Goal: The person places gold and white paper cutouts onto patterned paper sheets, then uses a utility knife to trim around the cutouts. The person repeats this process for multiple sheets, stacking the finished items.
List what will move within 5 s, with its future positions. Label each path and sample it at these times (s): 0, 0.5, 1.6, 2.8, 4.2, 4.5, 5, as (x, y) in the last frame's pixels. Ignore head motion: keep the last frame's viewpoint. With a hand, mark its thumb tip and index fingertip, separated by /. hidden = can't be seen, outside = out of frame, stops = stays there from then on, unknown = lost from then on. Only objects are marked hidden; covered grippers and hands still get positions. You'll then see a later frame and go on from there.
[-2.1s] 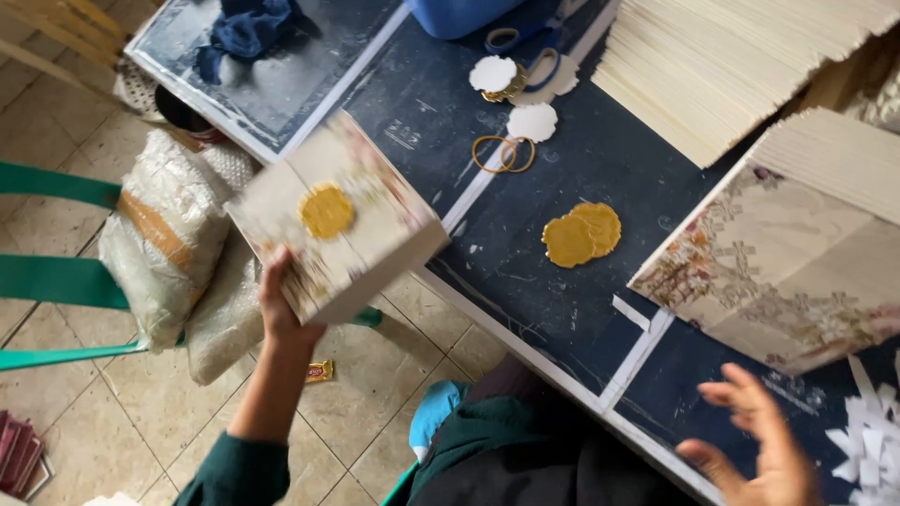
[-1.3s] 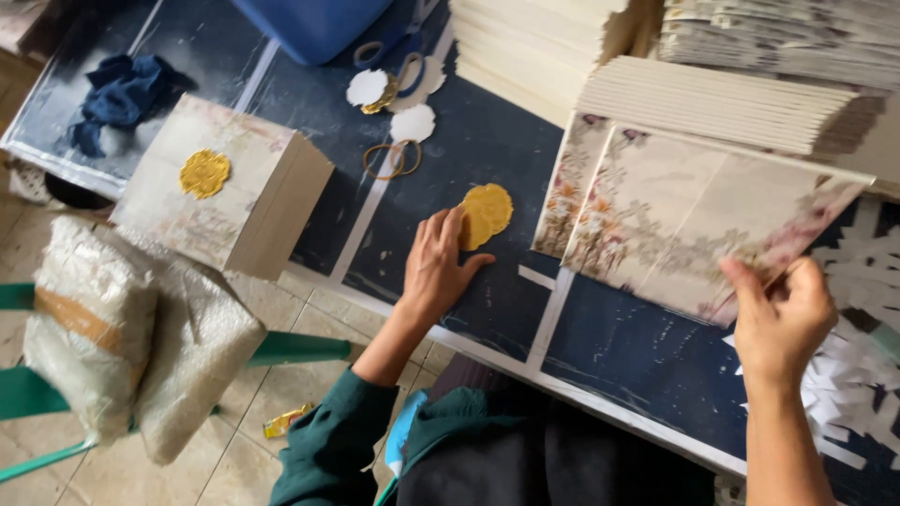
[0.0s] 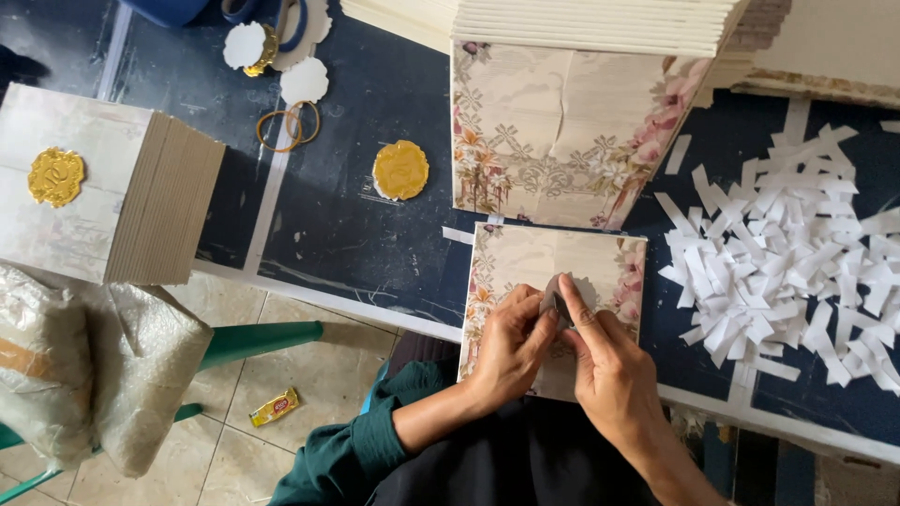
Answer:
mint green utility knife: (558, 304) (691, 326) (659, 323) (598, 310) (684, 338) (585, 318) (701, 283)
floral gatefold card: (565, 134) (565, 134) (565, 134) (565, 134) (571, 324) (548, 315) (548, 315)
gold seal cutout with white back: (571, 298) (564, 285) (620, 305) (552, 327) hidden hidden hidden
gold seal cutout with white back: (401, 170) (401, 170) (401, 170) (401, 170) (396, 193) (510, 267) (554, 293)
left hand: (554, 309)/(542, 336) (547, 292)/(521, 321) (551, 253)/(543, 237) (533, 327)/(507, 339) (392, 215)/(394, 198) (500, 297)/(518, 313) (537, 314)/(544, 305)
right hand: (572, 331)/(564, 285) (635, 317)/(727, 270) (642, 308)/(639, 295) (562, 320)/(578, 308) (634, 336)/(644, 343) (584, 340)/(590, 288) (691, 292)/(690, 289)

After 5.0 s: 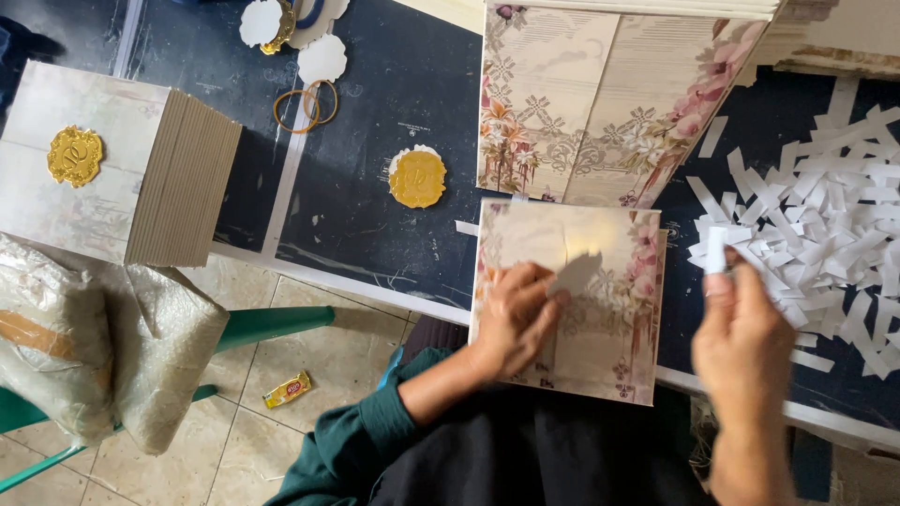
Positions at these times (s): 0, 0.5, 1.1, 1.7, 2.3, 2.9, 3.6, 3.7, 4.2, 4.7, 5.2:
mint green utility knife: (731, 267) (648, 312) (673, 292) (640, 279) (614, 279) (748, 153) (673, 331) (665, 316) (673, 336) (685, 318) (696, 300)
floral gatefold card: (602, 105) (602, 105) (602, 105) (602, 105) (602, 105) (639, 104) (568, 320) (570, 293) stops
gold seal cutout with white back: (577, 275) (595, 272) (625, 283) (578, 294) (570, 294) (573, 296) hidden hidden hidden hidden hidden
gold seal cutout with white back: (418, 179) (418, 179) (418, 179) (418, 179) (418, 179) (417, 171) (547, 260) (558, 265) (619, 270) (597, 289) (623, 266)
left hand: (560, 295)/(566, 286) (589, 305)/(575, 243) (537, 222)/(528, 220) (556, 287)/(537, 292) (548, 291)/(524, 299) (439, 191)/(404, 167) (530, 276)/(534, 261) (544, 278)/(539, 275) (598, 285)/(590, 299) (576, 310)/(576, 317) (578, 287)/(547, 247)
right hand: (721, 276)/(719, 273) (617, 286)/(626, 279) (641, 282)/(648, 267) (592, 289)/(607, 277) (580, 284)/(597, 275) (673, 142)/(727, 161) (640, 328)/(669, 286) (653, 326)/(677, 277) (664, 345)/(673, 297) (712, 285)/(732, 243) (659, 281)/(647, 285)

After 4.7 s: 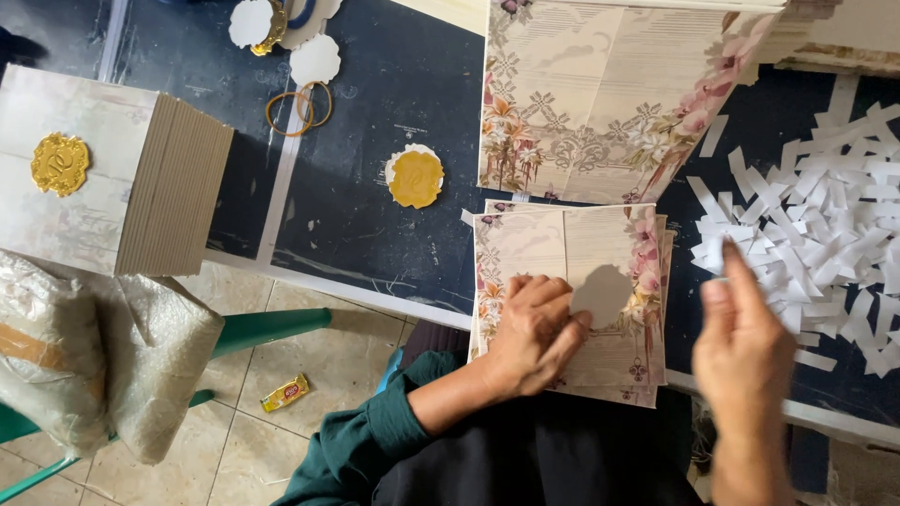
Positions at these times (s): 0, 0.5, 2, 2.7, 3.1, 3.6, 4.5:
mint green utility knife: (690, 323) (701, 304) (691, 337) (671, 298) (644, 305) (629, 301) (789, 129)
floral gatefold card: (607, 101) (607, 101) (607, 101) (607, 101) (607, 101) (607, 101) (646, 82)
gold seal cutout with white back: (600, 297) (626, 272) (622, 298) (586, 287) (581, 293) (577, 293) (575, 297)
left hand: (580, 318)/(579, 323) (580, 294)/(548, 253) (571, 291)/(571, 277) (553, 287)/(543, 294) (548, 293)/(541, 299) (547, 297)/(531, 305) (451, 204)/(422, 178)
right hand: (716, 288)/(735, 244) (663, 285)/(650, 289) (685, 327)/(628, 281) (621, 294)/(625, 279) (603, 299)/(610, 267) (600, 299)/(602, 270) (718, 115)/(769, 111)

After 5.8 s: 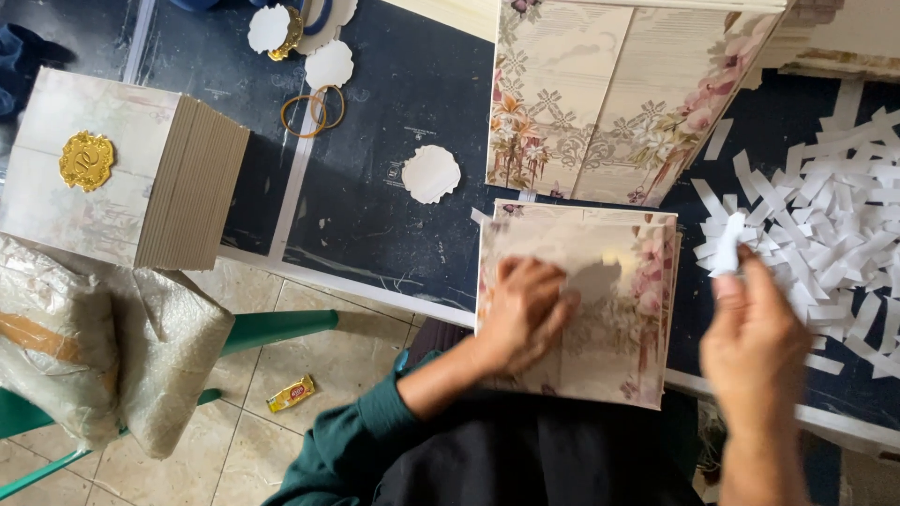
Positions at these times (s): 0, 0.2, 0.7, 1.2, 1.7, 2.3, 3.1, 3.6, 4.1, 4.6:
mint green utility knife: (791, 284) (791, 309) (686, 297) (664, 296) (623, 285) (679, 234) (738, 333) (653, 316) (634, 327) (614, 338)
floral gatefold card: (613, 101) (613, 101) (613, 101) (613, 101) (613, 101) (613, 101) (597, 308) (577, 305) stops
gold seal cutout with white back: (596, 285) (598, 248) (631, 282) (607, 287) (572, 292) (570, 295) hidden hidden hidden hidden
gold seal cutout with white back: (430, 174) (430, 174) (430, 174) (430, 174) (430, 174) (430, 174) (433, 185) (458, 203) (577, 293) (594, 287)
left hand: (574, 298)/(569, 299) (582, 262)/(582, 280) (555, 230)/(544, 184) (539, 249)/(526, 218) (555, 284)/(534, 294) (554, 291)/(524, 302) (444, 198)/(424, 157) (442, 222)/(436, 205) (568, 310)/(573, 312) (605, 319)/(596, 248)
right hand: (732, 275)/(735, 264) (720, 286)/(792, 281) (639, 284)/(653, 278) (622, 290)/(635, 266) (588, 293)/(602, 269) (622, 233)/(650, 231) (686, 327)/(696, 331) (642, 332)/(649, 284) (644, 304)/(653, 255) (600, 323)/(603, 303)

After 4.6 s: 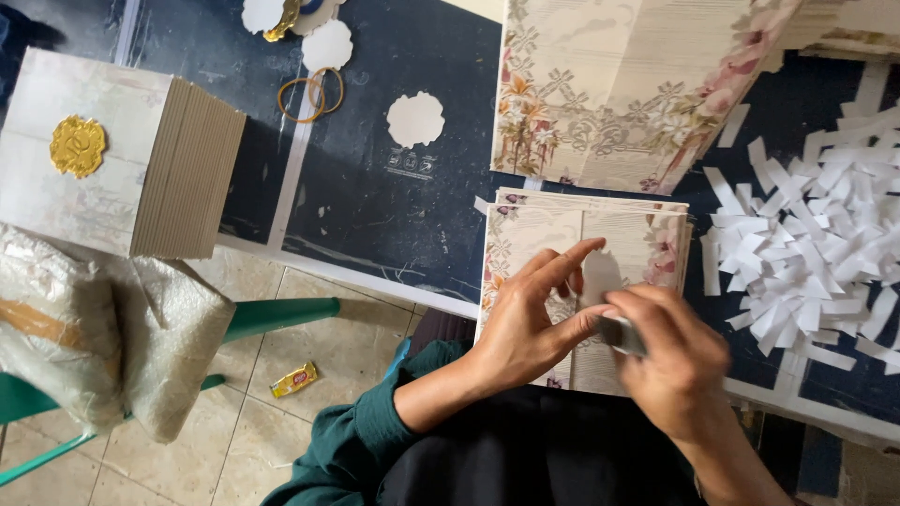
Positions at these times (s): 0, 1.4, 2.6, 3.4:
mint green utility knife: (619, 333) (755, 144) (768, 302) hidden
gold seal cutout with white back: (599, 281) (575, 305) hidden hidden
left hand: (610, 314)/(602, 240) (543, 187)/(489, 122) outside outside
right hand: (604, 318)/(608, 298) (652, 154)/(742, 139) (725, 276)/(745, 275) (284, 44)/outside

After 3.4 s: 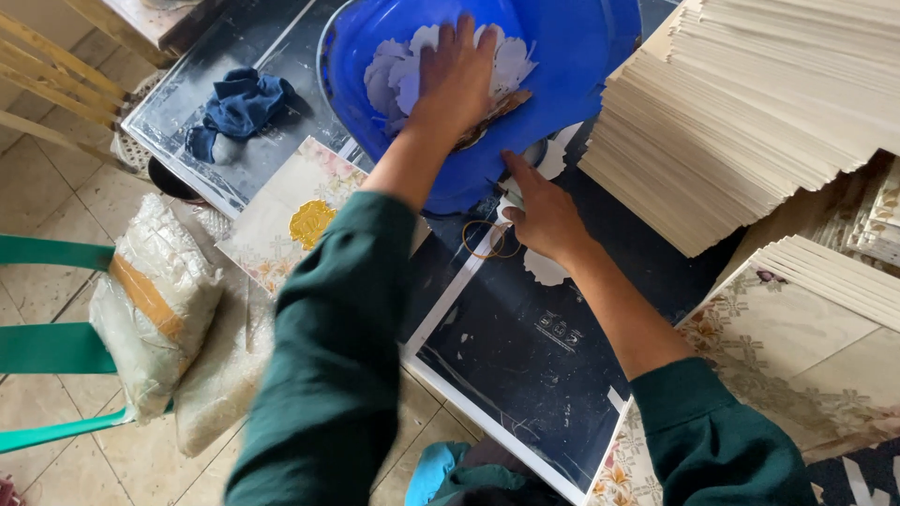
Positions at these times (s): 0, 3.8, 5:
gold seal cutout with white back: hidden (510, 117) outside
blue plastic basin: (478, 91) (415, 105) (415, 105)
bunch of white-backed seal cutouts: (436, 77) (555, 318) (555, 318)
left hand: (483, 84)/(490, 30) (492, 133)/(491, 126) outside
right hand: (504, 212)/(506, 151) outside outside

